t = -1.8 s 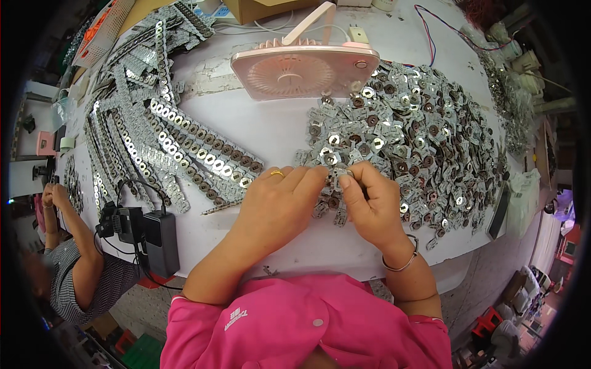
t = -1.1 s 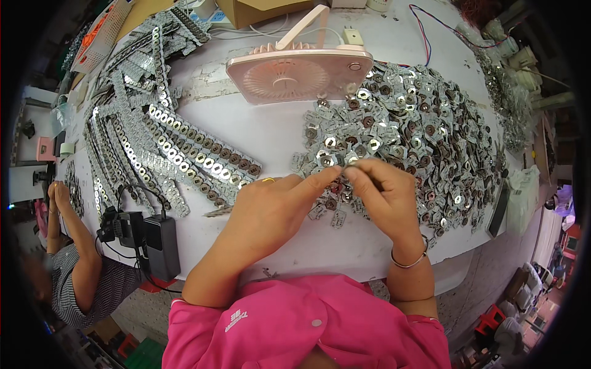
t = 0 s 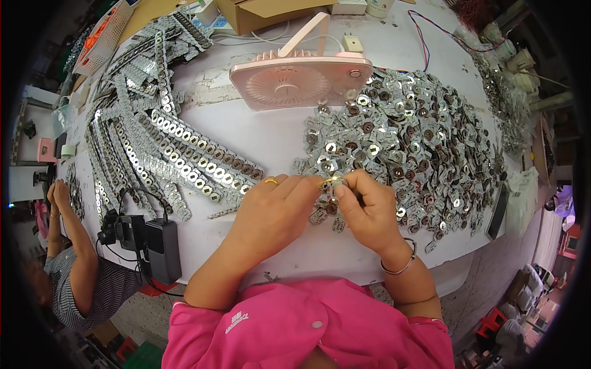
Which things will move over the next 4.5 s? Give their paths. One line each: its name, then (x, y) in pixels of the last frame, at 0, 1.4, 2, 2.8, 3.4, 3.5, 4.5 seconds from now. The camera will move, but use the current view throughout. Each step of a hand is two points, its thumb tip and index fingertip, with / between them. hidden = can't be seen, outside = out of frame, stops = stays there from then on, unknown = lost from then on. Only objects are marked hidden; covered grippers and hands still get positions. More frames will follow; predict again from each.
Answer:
strip of linked metal plates: (275, 196) (294, 214) (276, 201) (282, 199) (300, 213) (300, 214) (293, 198)
left hand: (312, 196)/(317, 183) (309, 221)/(309, 219) (314, 198)/(319, 187) (308, 204)/(318, 182) (304, 222)/(302, 216) (304, 223)/(301, 217) (314, 197)/(318, 182)
right hand: (338, 187)/(338, 191) (329, 209)/(326, 217) (340, 189)/(339, 193) (344, 189)/(341, 186) (334, 212)/(334, 217) (332, 214)/(334, 220) (342, 185)/(340, 194)

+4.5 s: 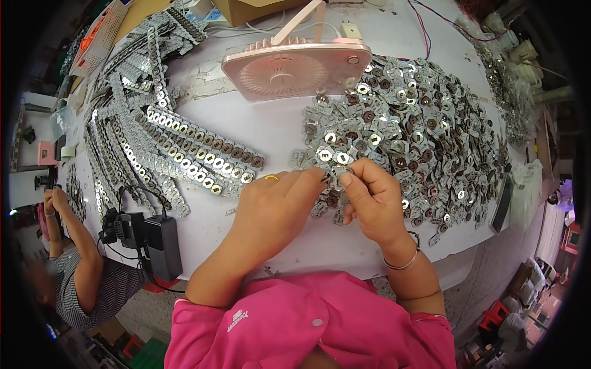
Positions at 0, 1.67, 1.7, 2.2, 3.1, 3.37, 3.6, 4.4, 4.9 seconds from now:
strip of linked metal plates: (291, 191) (310, 190) (311, 189) (307, 182) (304, 175) (306, 171) (306, 171) (297, 175) (302, 198)
left hand: (313, 190)/(317, 174) (313, 195)/(303, 189) (315, 194)/(303, 189) (311, 185)/(318, 168) (309, 181)/(314, 164) (307, 178)/(312, 160) (308, 180)/(312, 161) (304, 181)/(313, 164) (300, 206)/(294, 202)
right hand: (342, 176)/(340, 186) (329, 189)/(335, 195) (331, 187)/(336, 195) (341, 172)/(338, 184) (338, 167)/(333, 179) (335, 162)/(330, 174) (337, 164)/(331, 177) (368, 157)/(371, 158) (333, 203)/(333, 209)

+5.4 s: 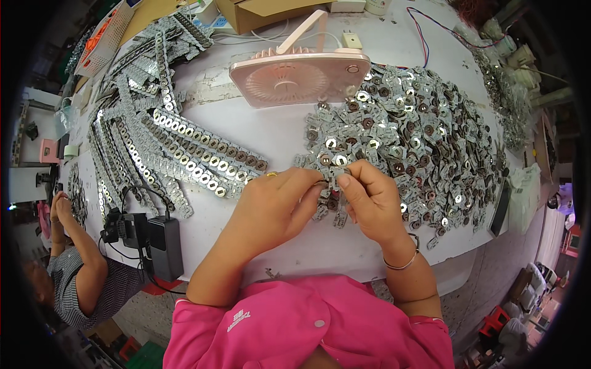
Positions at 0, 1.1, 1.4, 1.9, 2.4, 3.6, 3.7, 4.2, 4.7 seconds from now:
strip of linked metal plates: (319, 184) (310, 198) (308, 208) (318, 184) (308, 186) (305, 193) (305, 196) (302, 189) (327, 182)
left hand: (311, 188)/(315, 182) (308, 203)/(306, 192) (311, 217)/(306, 208) (312, 190)/(317, 177) (303, 178)/(309, 167) (314, 197)/(312, 181) (313, 203)/(311, 186) (314, 189)/(317, 174) (318, 190)/(327, 180)
right hand: (340, 178)/(339, 188) (338, 195)/(336, 196) (332, 210)/(337, 216) (339, 178)/(339, 188) (329, 186)/(333, 193) (338, 193)/(340, 197) (339, 201)/(342, 206) (345, 176)/(344, 187) (345, 174)/(345, 185)

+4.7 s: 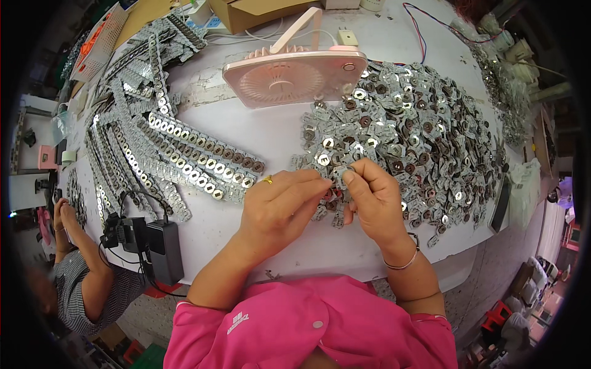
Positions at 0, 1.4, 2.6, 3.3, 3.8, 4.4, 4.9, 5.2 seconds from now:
strip of linked metal plates: (325, 183) (326, 184) (301, 187) (323, 181) (319, 192) (330, 183) (333, 184) (324, 184)
right hand: (344, 174)/(344, 185) (341, 181)/(340, 192) (348, 176)/(341, 187) (348, 172)/(350, 183) (342, 196)/(337, 199) (341, 180)/(338, 191) (344, 177)/(344, 188) (342, 188)/(340, 186)

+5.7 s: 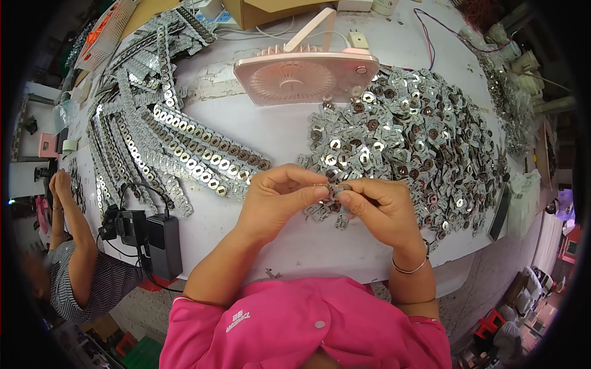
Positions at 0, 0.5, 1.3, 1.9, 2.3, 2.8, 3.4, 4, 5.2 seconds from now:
strip of linked metal plates: (332, 191) (341, 201) (312, 191) (320, 219) (318, 211) (323, 182) hidden hidden hidden
strip of linked metal plates: (211, 137) (211, 137) (211, 137) (211, 137) (211, 137) (211, 137) (205, 139) (226, 189) (267, 212)
left hand: (320, 194)/(322, 179) (326, 213)/(330, 197) (313, 202)/(315, 184) (307, 221)/(315, 211) (306, 212)/(318, 194) (311, 197)/(313, 183) (250, 171)/(253, 156) (275, 242)/(289, 240) (312, 212)/(321, 202)
right hand: (341, 196)/(339, 196) (349, 203)/(349, 212) (366, 190)/(370, 190) (321, 231)/(329, 238) (325, 206)/(322, 219) (331, 179)/(326, 193) (335, 198)/(327, 199) (287, 205)/(277, 215) (363, 188)/(347, 186)

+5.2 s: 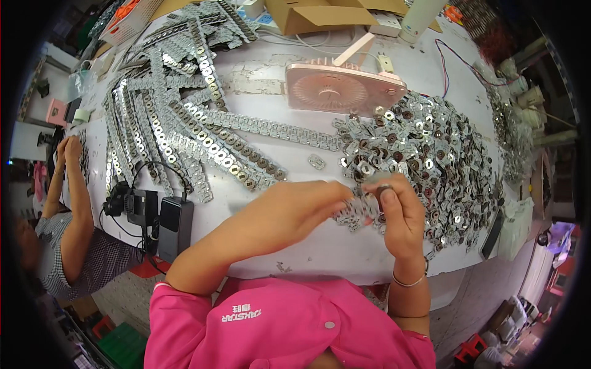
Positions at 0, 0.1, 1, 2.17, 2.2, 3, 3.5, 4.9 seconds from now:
strip of linked metal plates: (300, 203) (291, 206) (293, 207) (290, 191) (291, 192) (299, 196) (299, 198) (305, 194)
left hand: (337, 209)/(346, 201) (336, 212)/(344, 202) (313, 219)/(311, 212) (324, 199)/(338, 185) (323, 198)/(337, 184) (330, 205)/(337, 196) stops
right hand: (382, 193)/(368, 190) (378, 201)/(366, 203) (337, 216)/(334, 220) (372, 186)/(374, 190) (372, 187)/(374, 190) (355, 197)/(356, 205) stops

